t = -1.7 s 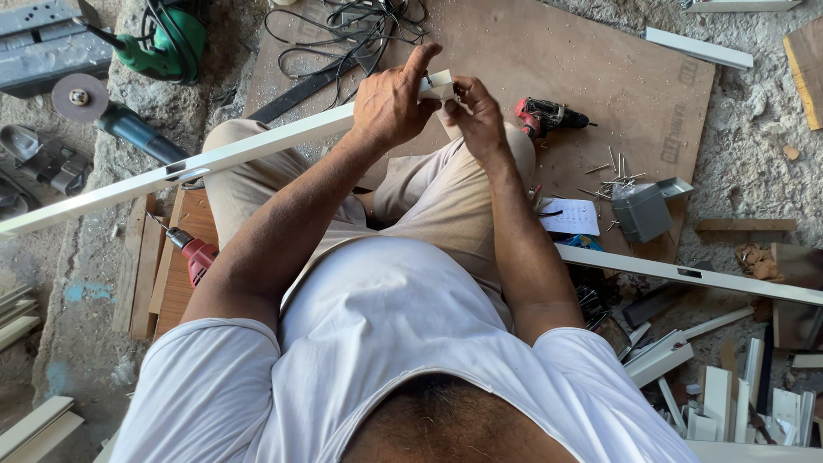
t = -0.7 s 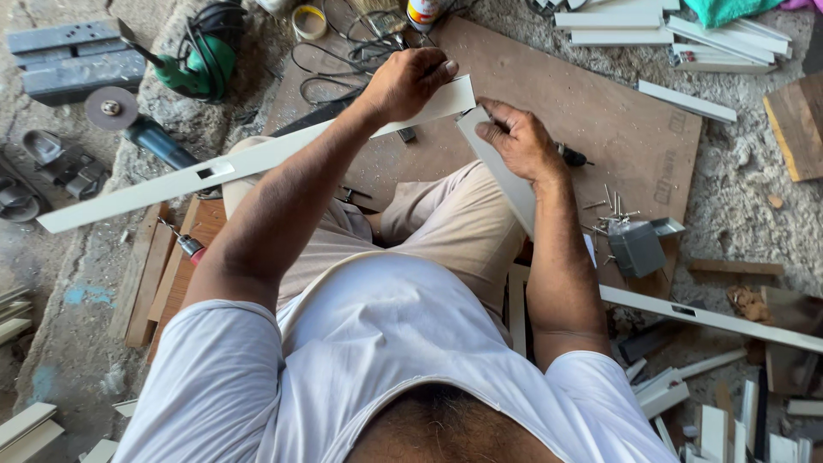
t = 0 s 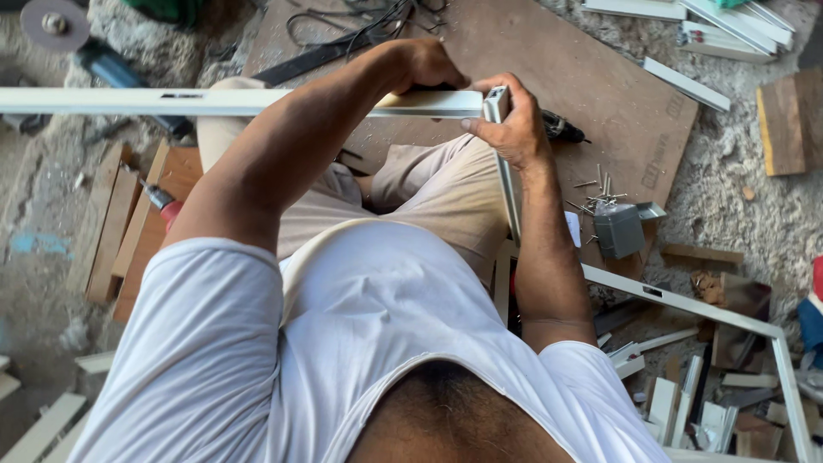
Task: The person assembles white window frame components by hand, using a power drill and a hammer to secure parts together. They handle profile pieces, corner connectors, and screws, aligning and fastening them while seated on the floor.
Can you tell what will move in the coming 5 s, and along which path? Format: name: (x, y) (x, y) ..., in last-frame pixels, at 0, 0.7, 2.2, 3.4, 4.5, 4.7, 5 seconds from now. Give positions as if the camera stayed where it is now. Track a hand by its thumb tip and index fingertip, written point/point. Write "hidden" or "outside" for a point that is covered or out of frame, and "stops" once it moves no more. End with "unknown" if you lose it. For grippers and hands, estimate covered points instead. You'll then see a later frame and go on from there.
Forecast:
long white slotted profile: (219, 102) (225, 97) (219, 81) (263, 114) (189, 102) stops
short white profile piece: (505, 174) (505, 181) (532, 222) hidden hidden hidden hidden
red corded power drill: (172, 212) (172, 212) (172, 212) (172, 212) (172, 212) (210, 240) (200, 245)
left hand: (470, 81)/(459, 93) (456, 104)/(450, 112) (368, 99)/(354, 87) (366, 132)/(355, 104) (267, 155)/(273, 154) (219, 202)/(179, 212) (221, 225)/(187, 237)
right hand: (465, 125)/(478, 89) (460, 140)/(478, 119) (528, 124)/(550, 130) (505, 155)/(528, 142) (537, 148)/(550, 138) (538, 149)/(552, 141) (512, 164)/(534, 147)

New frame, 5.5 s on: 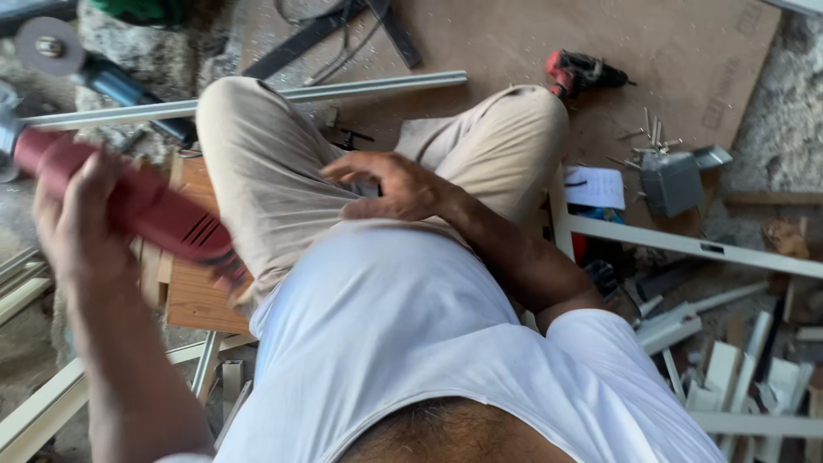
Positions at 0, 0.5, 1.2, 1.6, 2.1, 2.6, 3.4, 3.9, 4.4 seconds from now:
long white slotted profile: (186, 108) (186, 108) (192, 95) (197, 82) (199, 78) stops
red corded power drill: (135, 203) (480, 82) (729, 29) (578, 50) (547, 45) (545, 46) (542, 46) (537, 47) (528, 31)
left hand: (108, 173)/(104, 167) (428, 36)/(424, 49) (386, 96)/(380, 77) (397, 91)/(388, 77) stops
right hand: (348, 218)/(329, 173) (462, 179)/(448, 138) (704, 146)/(685, 102) (603, 108)/(584, 93) (575, 87)/(558, 85) (571, 91)/(555, 90) (570, 90)/(554, 86) (566, 94)/(552, 90) (557, 77)/(546, 74)

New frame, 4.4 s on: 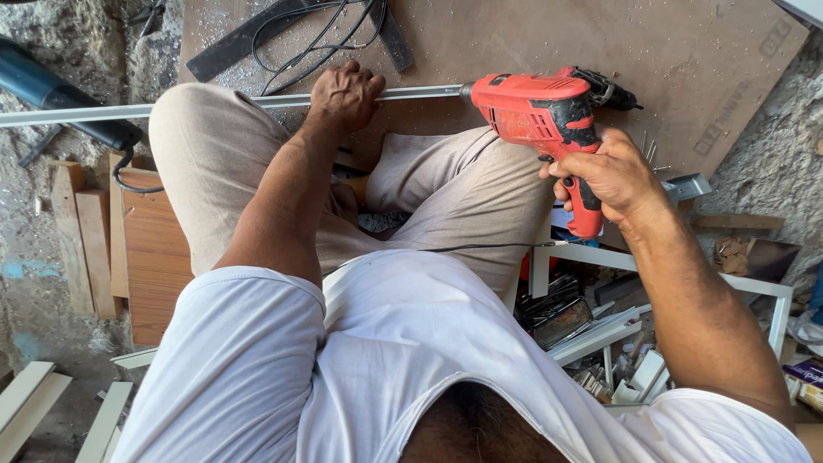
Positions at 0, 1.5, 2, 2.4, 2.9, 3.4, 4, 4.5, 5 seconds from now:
red corded power drill: (538, 112) (528, 104) (526, 102) (525, 101) (523, 102) (524, 101) (524, 98) (522, 98) (529, 101)
right hand: (560, 166)/(548, 153) (543, 157)/(539, 135) (540, 156)/(537, 136) (542, 154)/(537, 138) (541, 156)/(537, 140) (541, 155)/(537, 138) (541, 153)/(539, 137) (541, 152)/(537, 136) (548, 158)/(544, 143)

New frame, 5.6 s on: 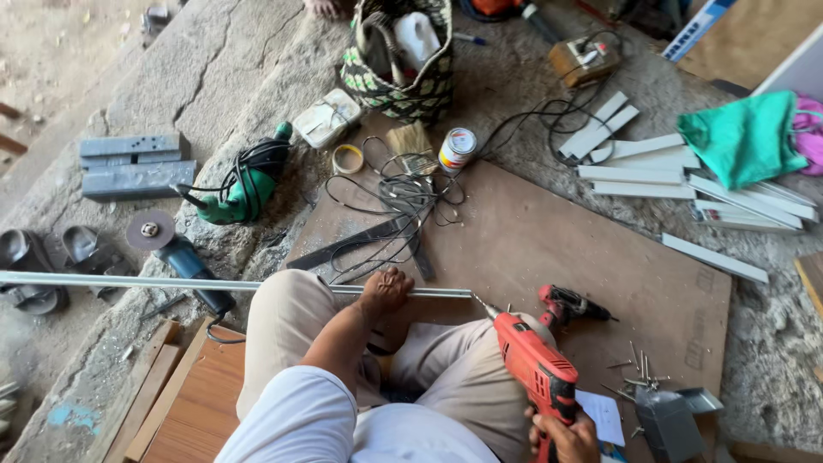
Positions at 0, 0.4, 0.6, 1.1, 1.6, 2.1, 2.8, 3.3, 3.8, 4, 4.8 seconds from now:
long white slotted profile: (219, 284) (219, 286) (226, 292) (225, 333) (225, 333) (180, 310) (219, 300) (271, 312) (257, 314) stops
red corded power drill: (536, 364) (540, 368) (541, 374) (549, 385) (577, 418) outside (577, 428) (575, 432) (567, 438) (563, 442) (573, 441)
left hand: (409, 293)/(408, 282) (409, 298)/(411, 278) (406, 307)/(408, 291) (223, 299)/(218, 303) (325, 340)/(318, 339) (318, 324)/(312, 304) (306, 293)/(308, 287) (341, 306)/(336, 295) (334, 324)/(330, 315) (329, 323)/(325, 314) (451, 270)/(455, 251)
right hand: (540, 415)/(537, 401) (544, 420)/(536, 407) (547, 425)/(540, 410) (562, 442)/(553, 413) outside/(584, 458) outside outside/(585, 456) outside/(582, 457) outside/(573, 461) stops

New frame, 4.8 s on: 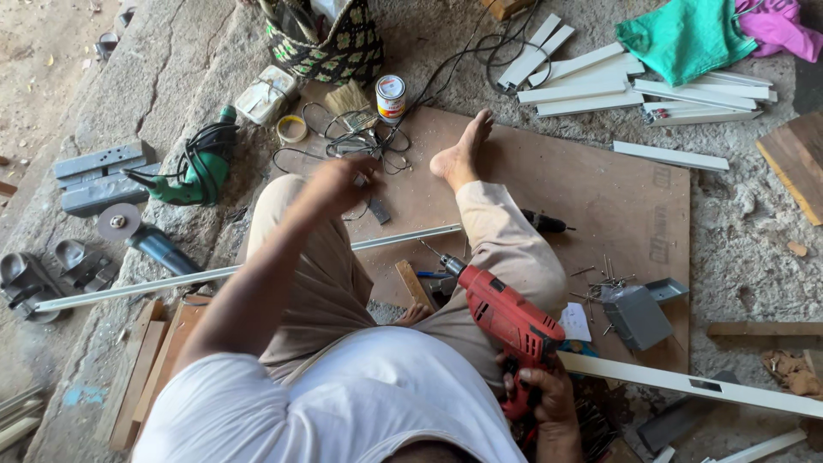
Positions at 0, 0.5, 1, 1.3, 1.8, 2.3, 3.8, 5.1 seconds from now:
long white slotted profile: (235, 270) (238, 270) (230, 271) (240, 266) (241, 259) (238, 255) (248, 231) (248, 231)
red corded power drill: (511, 318) (511, 316) (505, 312) (503, 312) (510, 277) (496, 220) (500, 208) (506, 209)
left hand: (375, 188)/(377, 171) (402, 246)/(401, 233) (400, 239)/(398, 236) (405, 237)/(404, 233) (411, 240)/(410, 230) (410, 244)/(408, 234) (498, 192)/(507, 198) (513, 188)/(519, 200)
right hand: (525, 374)/(517, 339) (523, 368)/(516, 336) (519, 366)/(510, 334) (517, 368)/(513, 335) (517, 332)/(518, 315) (500, 256)/(513, 222) (491, 216)/(500, 200) (498, 209)/(507, 206)

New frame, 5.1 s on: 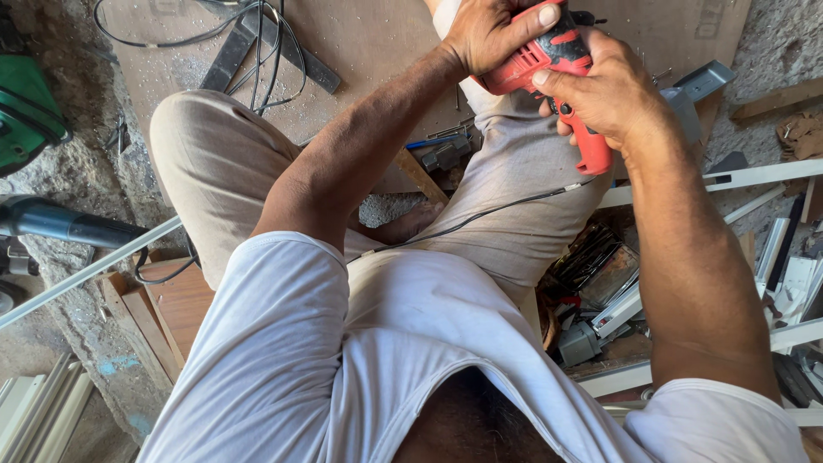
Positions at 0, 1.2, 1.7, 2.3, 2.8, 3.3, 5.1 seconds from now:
red corded power drill: (540, 58) (535, 58) (533, 60) (532, 57) (529, 55) (525, 57) (235, 2)
left hand: (552, 15)/(550, 21) (542, 15)/(534, 21) (537, 15)/(531, 21) (534, 16)/(530, 23) (531, 18)/(527, 24) (524, 26)/(524, 11) (350, 51)/(338, 8)
right hand: (536, 74)/(545, 56) (528, 77)/(543, 52) (525, 80)/(542, 54) (527, 80)/(543, 56) (524, 82)/(540, 55) (519, 87)/(539, 60) (537, 177)/(554, 155)

